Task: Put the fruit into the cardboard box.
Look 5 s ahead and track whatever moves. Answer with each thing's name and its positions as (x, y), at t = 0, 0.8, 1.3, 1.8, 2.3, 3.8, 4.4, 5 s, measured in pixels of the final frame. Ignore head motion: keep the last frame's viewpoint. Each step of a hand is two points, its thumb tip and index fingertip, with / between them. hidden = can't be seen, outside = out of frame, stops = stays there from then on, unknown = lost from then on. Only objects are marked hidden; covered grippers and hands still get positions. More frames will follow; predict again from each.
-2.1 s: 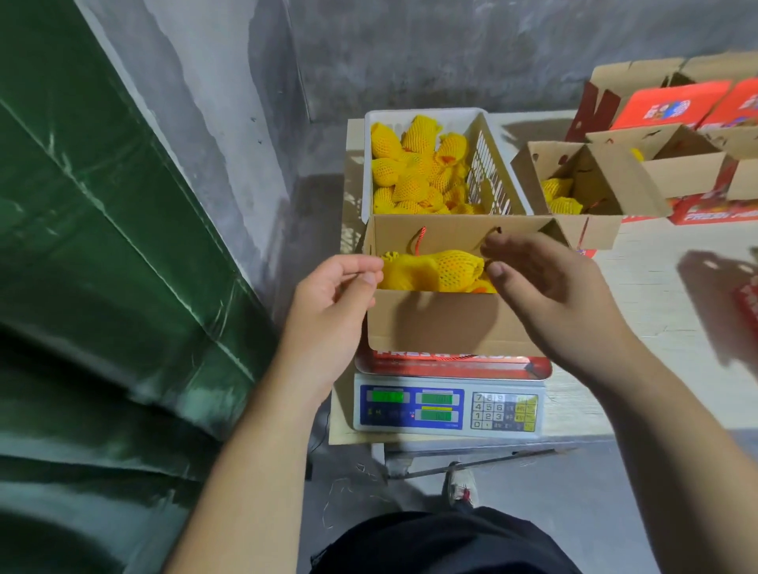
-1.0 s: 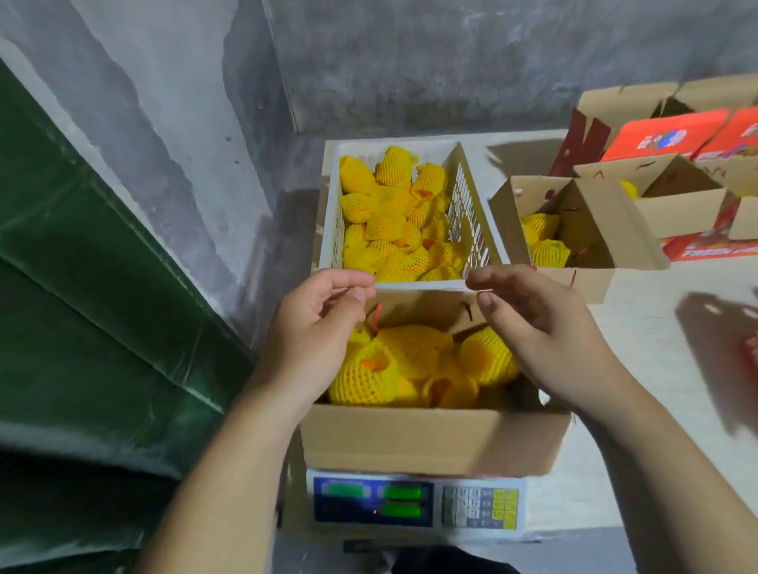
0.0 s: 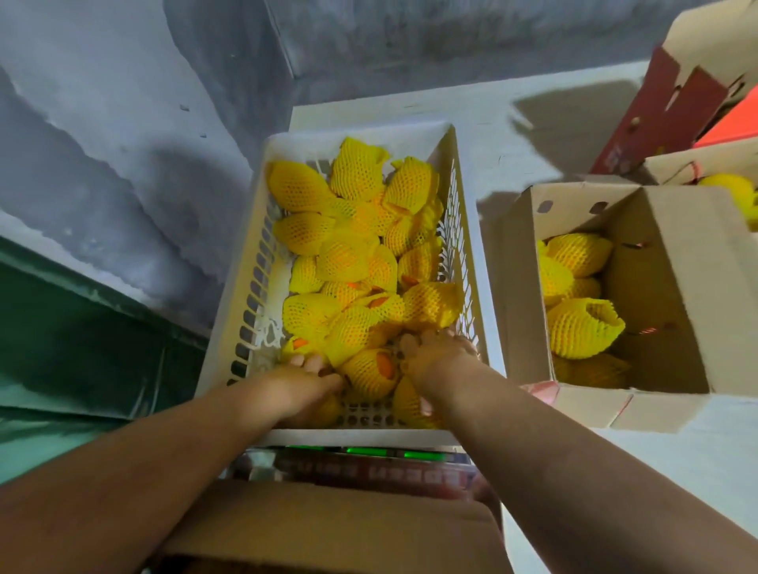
fruit in yellow foam net: (314, 405) (301, 362) (201, 492) outside outside outside stops
fruit in yellow foam net: (417, 396) (414, 369) (399, 476) outside stops
left hand: (339, 384)/(331, 370) (318, 395)/(314, 337) unknown

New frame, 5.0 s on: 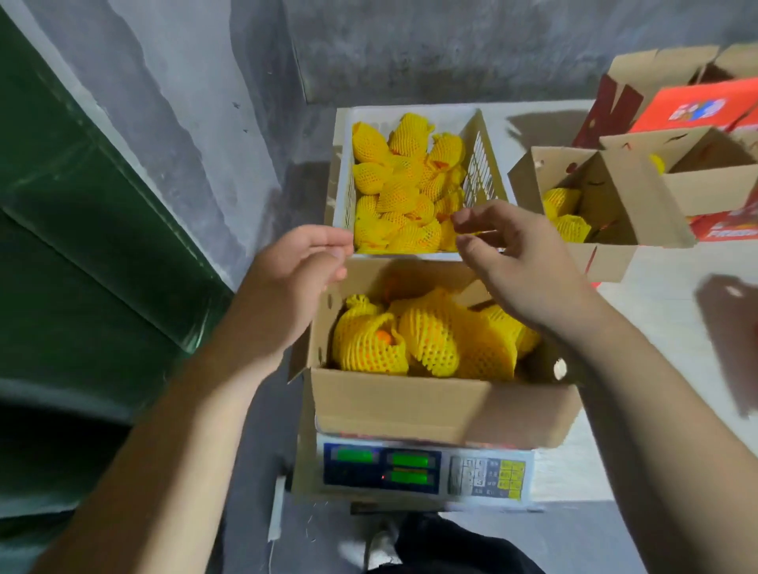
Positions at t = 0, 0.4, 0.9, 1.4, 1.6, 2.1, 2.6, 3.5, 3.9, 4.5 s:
fruit in yellow foam net: (420, 259) (420, 259) (419, 279) (415, 253) (415, 253) (419, 230) (422, 227) (413, 248) (412, 233) (444, 149)
fruit in yellow foam net: hidden hidden hidden hidden hidden (394, 251) (397, 247) (409, 288) (405, 267) (400, 171)
left hand: (339, 247)/(360, 240) (388, 229)/(390, 230) (377, 260)/(384, 240) (370, 262)/(391, 238) (371, 265)/(379, 237) (376, 264)/(385, 237) (392, 259)/(384, 226) (409, 286)/(394, 264) (421, 279)/(409, 248) (428, 192)/(390, 166)
right hand: (461, 233)/(450, 220) (443, 250)/(433, 237) (432, 296)/(417, 260) (426, 274)/(419, 238) (423, 271)/(419, 238) (418, 245)/(425, 225) (415, 240)/(426, 227) (417, 263)/(422, 243) (415, 249)/(418, 225) (435, 161)/(431, 152)

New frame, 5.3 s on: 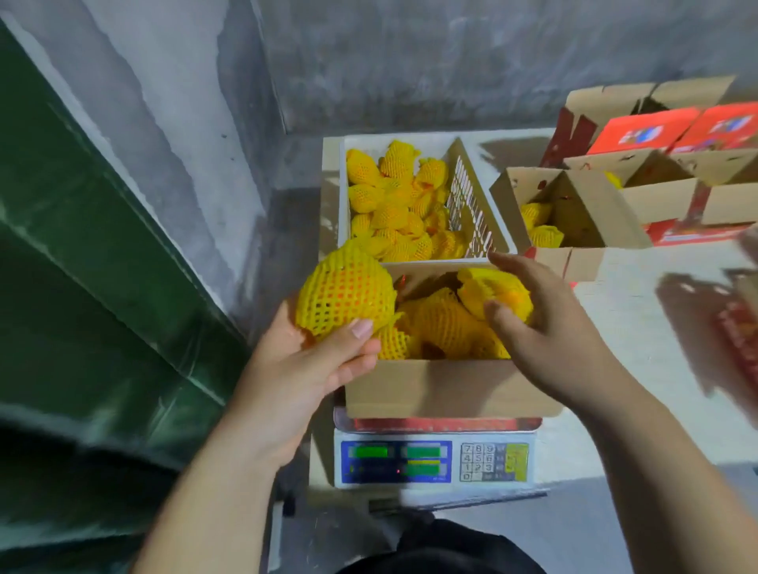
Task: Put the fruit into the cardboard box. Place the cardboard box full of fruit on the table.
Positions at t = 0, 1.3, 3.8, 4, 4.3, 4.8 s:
red and brown cardboard fruit box: (444, 346) (444, 346) (748, 415) outside outside outside
fruit in yellow foam net: (494, 296) outside stops
fruit in yellow foam net: (346, 293) (396, 273) outside stops
left hand: (366, 327)/(347, 289) (257, 411)/(276, 384) unknown
right hand: (482, 303)/(485, 249) (384, 345)/(363, 300) outside outside outside outside

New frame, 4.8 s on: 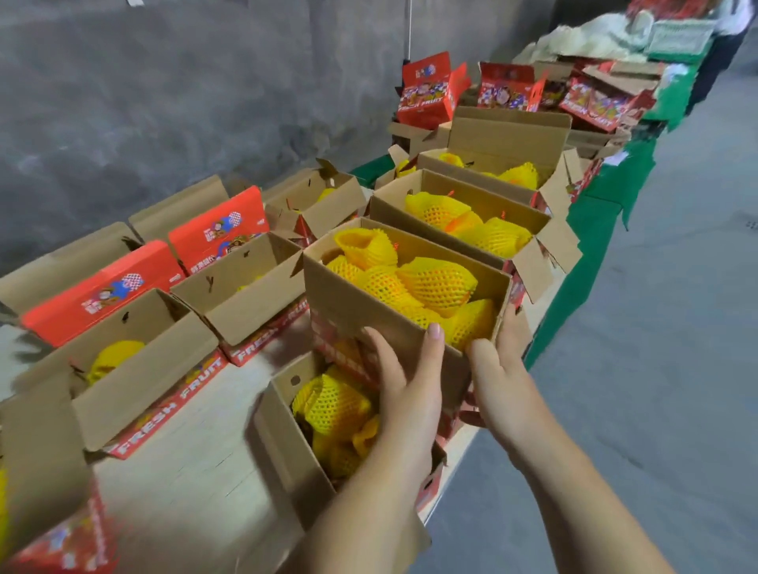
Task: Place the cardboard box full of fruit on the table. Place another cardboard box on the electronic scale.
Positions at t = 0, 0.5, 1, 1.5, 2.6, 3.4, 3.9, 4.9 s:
red and brown cardboard fruit box: (405, 310) (412, 307) (266, 318) (266, 318) (266, 318) hidden hidden hidden
red and brown cardboard fruit box: (41, 485) (41, 485) (41, 485) (7, 512) outside outside outside outside
left hand: (442, 327)/(372, 320) (377, 387)/(367, 355) outside outside outside unknown
right hand: (478, 330)/(505, 279) (438, 348)/(494, 337) (111, 531)/(133, 456) outside outside/(200, 544) outside outside unknown

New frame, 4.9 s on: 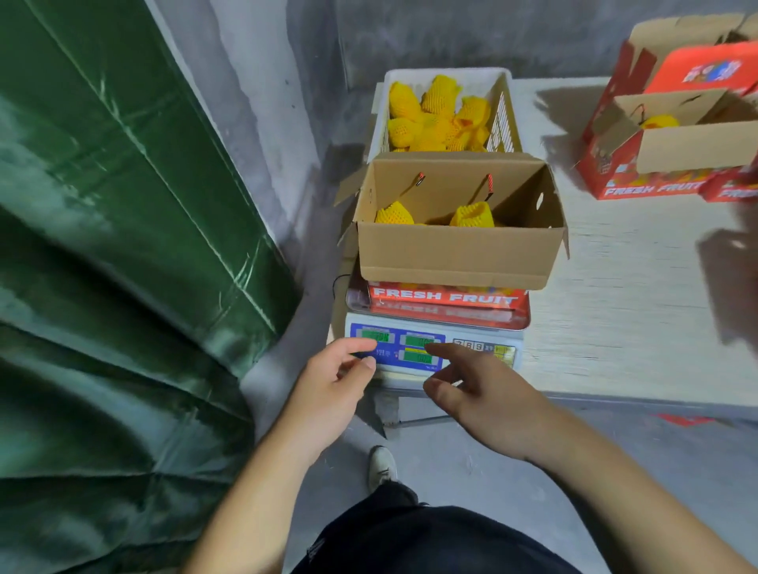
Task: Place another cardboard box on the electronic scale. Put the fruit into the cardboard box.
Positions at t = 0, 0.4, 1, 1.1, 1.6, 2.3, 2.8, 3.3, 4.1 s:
fruit in yellow foam net: (441, 96) (441, 96) (441, 96) (441, 96) (441, 96) (441, 96) (441, 102) (444, 105) (447, 120)
left hand: (369, 356)/(379, 340) (361, 373)/(375, 357) (371, 294)/(391, 275) (378, 260)/(398, 239) (408, 127)/(419, 112) (408, 139)/(409, 133) (407, 145)/(407, 146) stops
right hand: (422, 373)/(423, 334) (426, 376)/(415, 356) (406, 293)/(393, 282) (404, 266)/(389, 251) (498, 120)/(486, 107) (487, 132)/(483, 104) (443, 125)/(447, 98) (438, 119)/(447, 95) (455, 153)/(432, 124)

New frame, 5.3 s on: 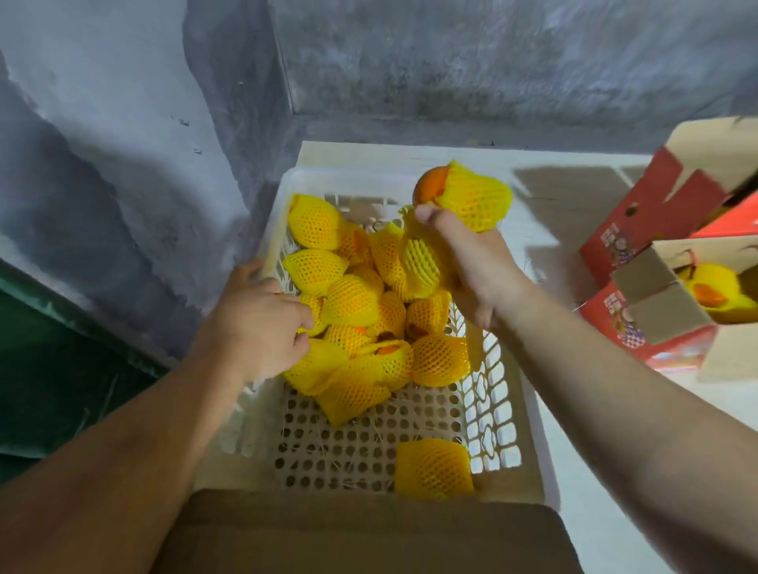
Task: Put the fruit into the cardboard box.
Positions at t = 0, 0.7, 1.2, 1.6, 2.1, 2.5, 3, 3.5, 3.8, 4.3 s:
fruit in yellow foam net: (424, 254) outside outside stops
fruit in yellow foam net: (464, 196) outside hidden outside outside outside outside outside outside outside

